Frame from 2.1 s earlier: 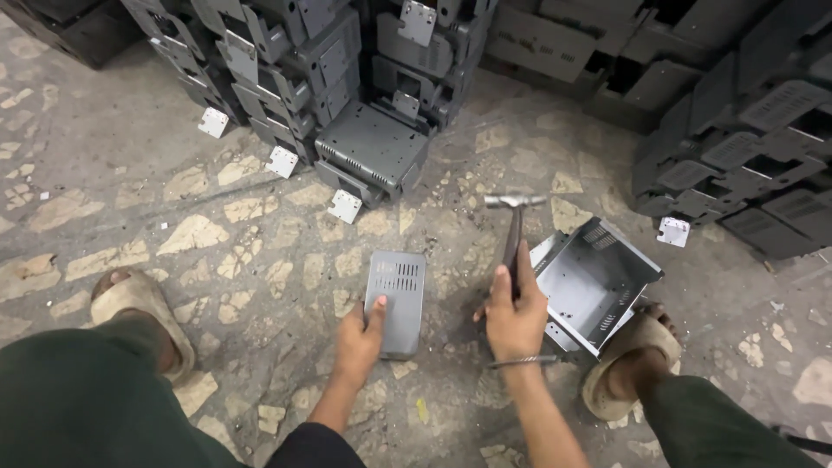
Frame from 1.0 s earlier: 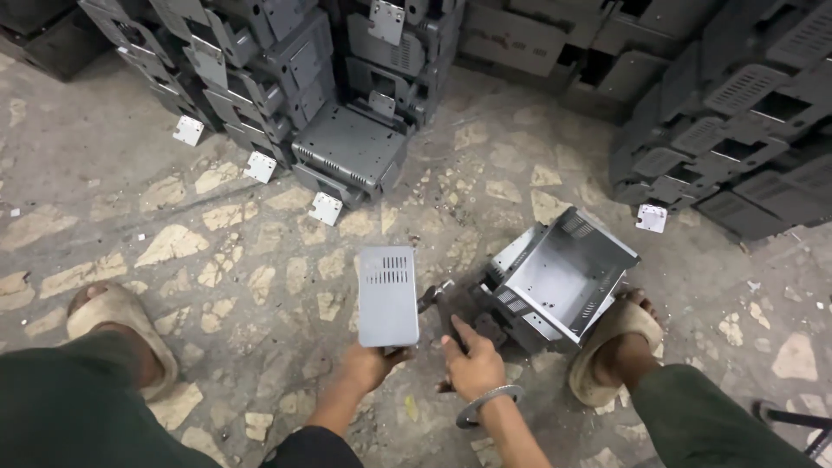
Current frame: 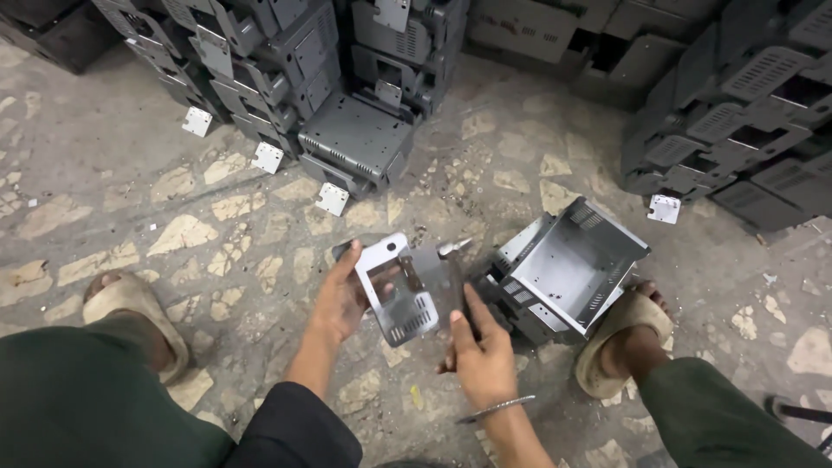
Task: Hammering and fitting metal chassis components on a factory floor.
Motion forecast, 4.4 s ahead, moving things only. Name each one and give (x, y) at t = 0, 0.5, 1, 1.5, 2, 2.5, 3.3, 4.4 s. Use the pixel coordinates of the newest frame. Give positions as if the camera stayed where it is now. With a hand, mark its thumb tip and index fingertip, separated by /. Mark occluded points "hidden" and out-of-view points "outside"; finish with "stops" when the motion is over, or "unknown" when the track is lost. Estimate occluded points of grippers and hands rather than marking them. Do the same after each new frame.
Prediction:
hammer with dark handle: (458, 283) (424, 292) (438, 296) (429, 297) (436, 294) (432, 302) (457, 233) (430, 241)
gray vented metal chassis: (394, 289) (360, 257) (348, 266) (336, 272) (342, 273) (337, 274) (364, 299) (359, 294)
left hand: (352, 243)/(377, 247) (356, 241)/(357, 240) (340, 273)/(350, 270) (332, 285)/(343, 279) (337, 288)/(345, 282) (332, 288)/(345, 282) (346, 294)/(347, 304) (340, 290)/(344, 306)
right hand: (452, 316)/(462, 289) (425, 324)/(429, 294) (442, 317)/(453, 292) (436, 318)/(445, 288) (435, 323)/(446, 294) (419, 332)/(440, 300) (460, 259)/(465, 234) (432, 254)/(443, 233)

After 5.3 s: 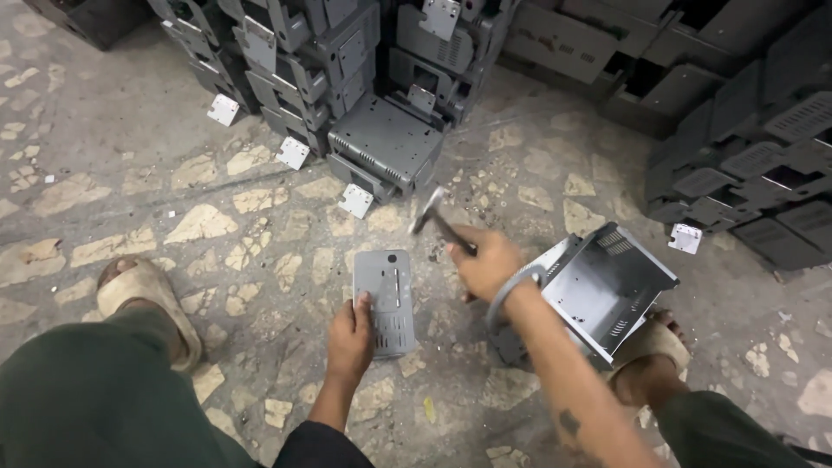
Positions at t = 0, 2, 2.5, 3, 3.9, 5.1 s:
hammer with dark handle: (446, 230) hidden hidden (483, 385) (464, 268) (451, 255)
gray vented metal chassis: (385, 302) (389, 115) stops
gray vented metal chassis: (606, 289) (606, 289) (587, 280) (406, 320) (401, 309) (400, 309)
left hand: (362, 296)/(365, 313) (452, 219)/(462, 196) (594, 357)/(578, 337) (401, 264)/(409, 286) (386, 279)/(374, 289) (381, 280)/(373, 293)

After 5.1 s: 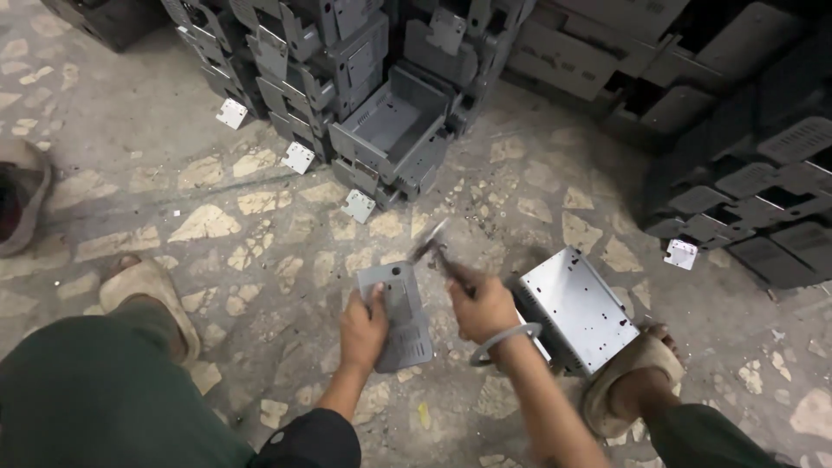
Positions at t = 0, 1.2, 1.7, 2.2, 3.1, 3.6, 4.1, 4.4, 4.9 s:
hammer with dark handle: (446, 264) (514, 306) (496, 285) (503, 302) (507, 256) (509, 312) (533, 297) (500, 305) (467, 304)
gray vented metal chassis: (395, 316) (392, 296) (387, 289) (388, 291) (384, 284) (384, 292) (412, 287) (419, 310) (375, 283)
left hand: (378, 287)/(369, 300) (361, 288)/(367, 301) (359, 285)/(366, 300) (356, 282)/(362, 297) (356, 282)/(361, 296) (340, 304)/(358, 296) (422, 283)/(415, 285) (376, 267)/(385, 270) (373, 283)/(365, 272)
right hand: (454, 279)/(459, 262) (507, 335)/(516, 314) (502, 310)/(507, 290) (497, 330)/(506, 307) (501, 287)/(512, 268) (506, 334)/(509, 316) (530, 324)/(531, 304) (504, 335)/(509, 314) (465, 334)/(467, 309)

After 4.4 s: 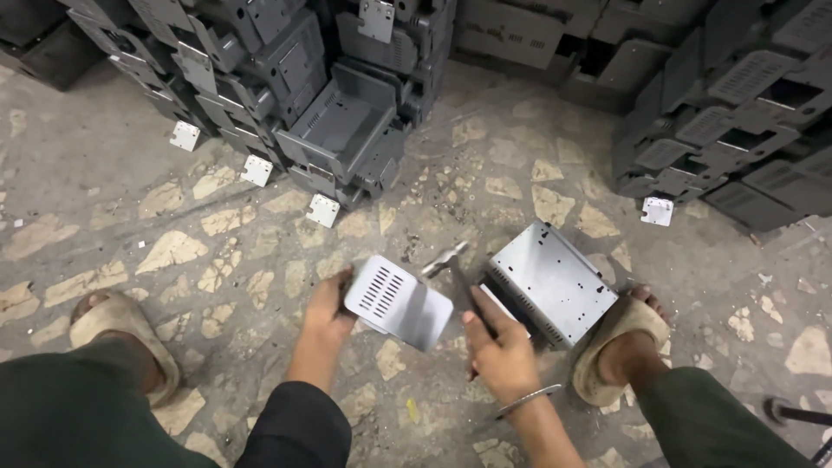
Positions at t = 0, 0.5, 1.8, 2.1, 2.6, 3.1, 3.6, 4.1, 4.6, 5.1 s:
hammer with dark handle: (463, 287) (428, 290) (502, 265) (444, 293) (459, 267) (468, 262) (437, 274) (410, 311) (418, 310) (430, 317)
gray vented metal chassis: (397, 303) (343, 283) stops
left hand: (347, 267)/(357, 268) (338, 284)/(332, 273) (338, 290)/(327, 279) (335, 291)/(321, 280) (337, 294)/(324, 282) stops
right hand: (469, 316)/(474, 294) (428, 321)/(431, 296) (479, 298)/(494, 273) (435, 326)/(447, 298) (454, 302)/(464, 276) (458, 297)/(467, 270) (442, 330)/(454, 285) (425, 354)/(430, 309) (423, 354)/(427, 310) (422, 347)/(438, 318)

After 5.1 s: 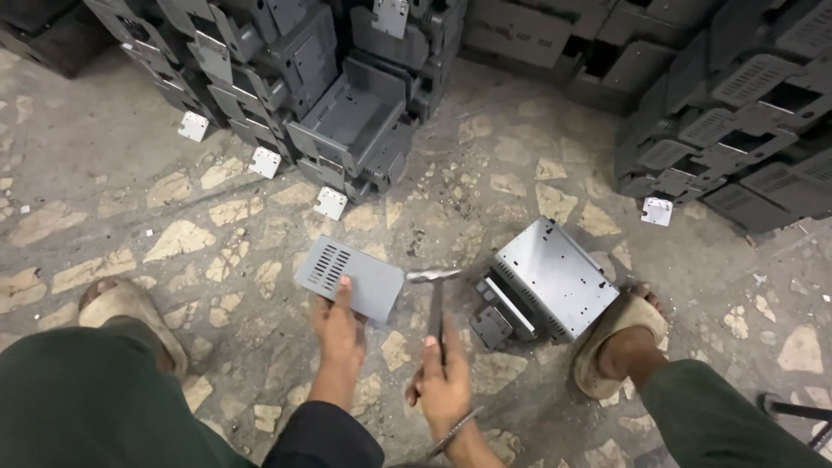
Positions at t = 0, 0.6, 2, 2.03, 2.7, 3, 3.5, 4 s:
hammer with dark handle: (437, 308) (456, 250) (439, 184) (433, 195) (458, 201) (440, 225) (414, 179) (419, 212)
gray vented metal chassis: (350, 278) (346, 280) (387, 294) stops
left hand: (345, 282)/(335, 272) (343, 283)/(336, 272) (373, 276)/(366, 283) stops
right hand: (429, 336)/(444, 310) (450, 288)/(458, 259) (444, 199)/(449, 181) (443, 199)/(448, 180) (450, 237)/(456, 222) (438, 247)/(443, 230) (421, 209)/(422, 187) (426, 239)/(425, 221)

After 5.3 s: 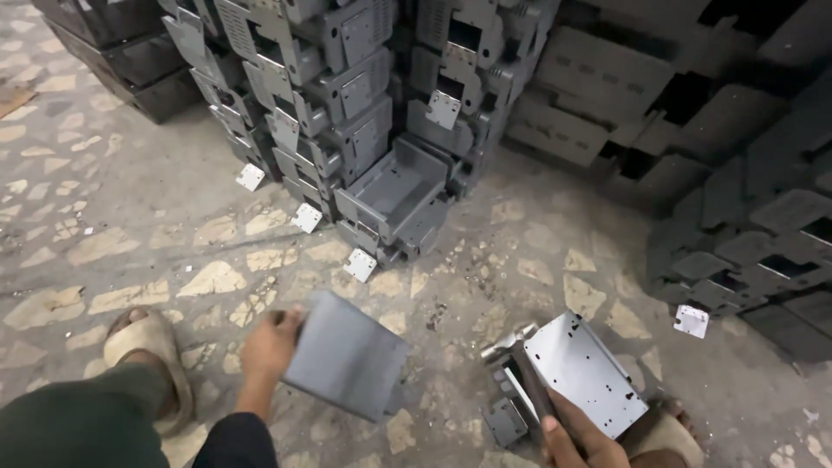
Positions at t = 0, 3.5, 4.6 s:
gray vented metal chassis: (346, 356) (407, 181) (426, 195)
left hand: (296, 308)/(283, 318) (381, 171)/(357, 182) (590, 353)/(561, 360)

